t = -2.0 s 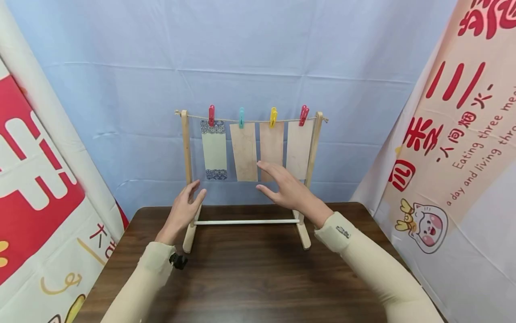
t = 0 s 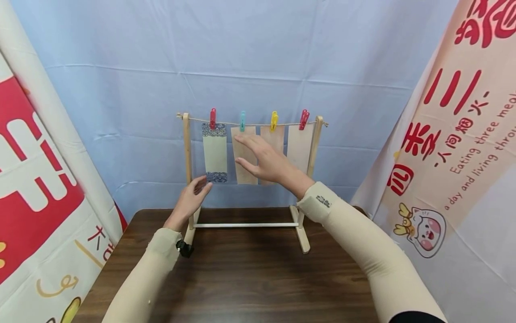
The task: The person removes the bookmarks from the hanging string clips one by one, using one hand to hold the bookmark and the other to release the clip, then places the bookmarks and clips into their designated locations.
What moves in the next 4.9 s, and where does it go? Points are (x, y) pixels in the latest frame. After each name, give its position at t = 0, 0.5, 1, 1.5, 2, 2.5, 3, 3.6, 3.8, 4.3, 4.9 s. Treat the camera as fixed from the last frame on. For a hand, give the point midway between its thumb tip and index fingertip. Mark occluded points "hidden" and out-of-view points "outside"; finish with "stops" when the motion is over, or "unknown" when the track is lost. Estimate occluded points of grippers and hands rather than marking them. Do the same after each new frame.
right hand: (241, 149) (237, 143) (233, 137) (229, 134) (227, 131) (225, 128) (221, 122) (220, 117) stops

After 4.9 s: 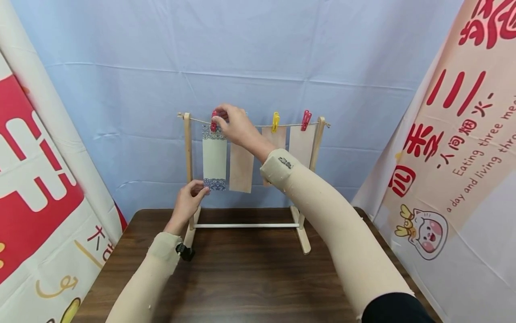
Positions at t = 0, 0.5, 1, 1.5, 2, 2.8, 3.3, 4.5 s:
pale green bookmark with blue patterned ends: (214, 158) (213, 156) (214, 156) (213, 156) (213, 156) (212, 158) (211, 160) (206, 168)
red plastic clothespin: (214, 120) (213, 120) (213, 121) (213, 122) (213, 121) (214, 119) (215, 119) (224, 132)
left hand: (214, 187) (213, 186) (214, 185) (213, 185) (213, 186) (212, 188) (211, 189) (206, 197)
right hand: (219, 115) (218, 115) (218, 118) (218, 118) (218, 117) (219, 116) (221, 117) (229, 131)

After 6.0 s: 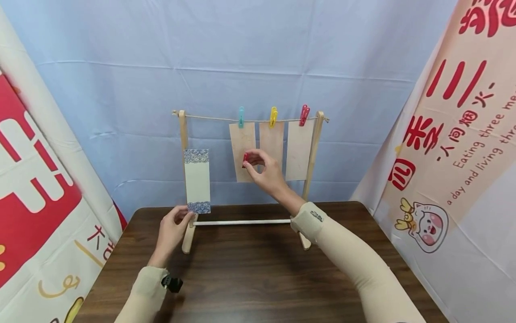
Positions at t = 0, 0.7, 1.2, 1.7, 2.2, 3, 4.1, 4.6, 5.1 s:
pale green bookmark with blue patterned ends: (198, 181) (195, 189) (192, 193) (187, 198) (180, 202) (168, 208) (162, 219) (162, 222) (163, 225)
red plastic clothespin: (246, 159) (256, 169) (264, 178) (273, 185) (280, 194) (298, 207) (313, 218) (315, 220) (318, 223)
left hand: (198, 210) (196, 217) (194, 223) (187, 227) (181, 232) (170, 239) (161, 250) stops
right hand: (250, 159) (260, 169) (267, 178) (276, 185) (285, 194) (302, 206) (318, 219) (319, 221) (322, 224)

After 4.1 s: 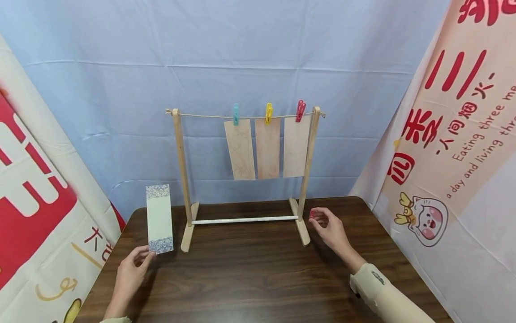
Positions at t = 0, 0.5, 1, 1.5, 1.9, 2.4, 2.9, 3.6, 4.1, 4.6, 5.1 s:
pale green bookmark with blue patterned ends: (160, 219) (159, 222) (161, 225) (161, 226) (162, 229) (165, 230) (167, 232) stops
red plastic clothespin: (312, 215) (314, 217) (317, 220) (319, 222) (321, 224) (322, 226) (321, 227) stops
right hand: (317, 216) (318, 218) (321, 220) (323, 223) (324, 224) (326, 226) (326, 227) (325, 229) stops

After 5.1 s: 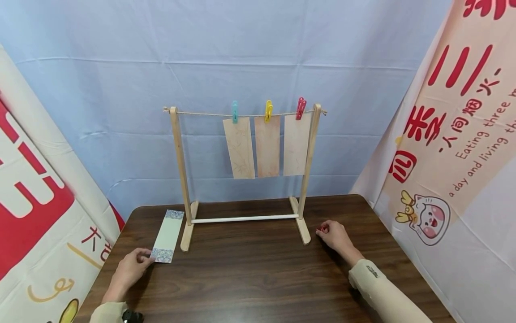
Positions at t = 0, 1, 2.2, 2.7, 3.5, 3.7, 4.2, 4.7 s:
left hand: (159, 255) (159, 258) (163, 247) (171, 240) (188, 230) (194, 226) (204, 219) (215, 213)
right hand: (324, 230) (326, 229) (320, 219) (315, 216) (306, 204) (303, 200) (297, 192) (289, 184)

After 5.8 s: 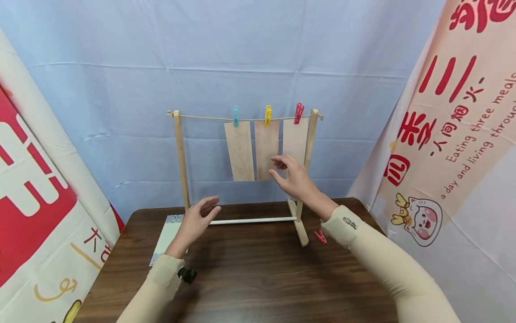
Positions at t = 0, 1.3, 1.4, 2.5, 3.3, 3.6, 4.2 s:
left hand: (226, 203) (237, 189) (238, 188) (242, 183) stops
right hand: (276, 166) (260, 144) (258, 142) (249, 126) (246, 115) (244, 114) (241, 114)

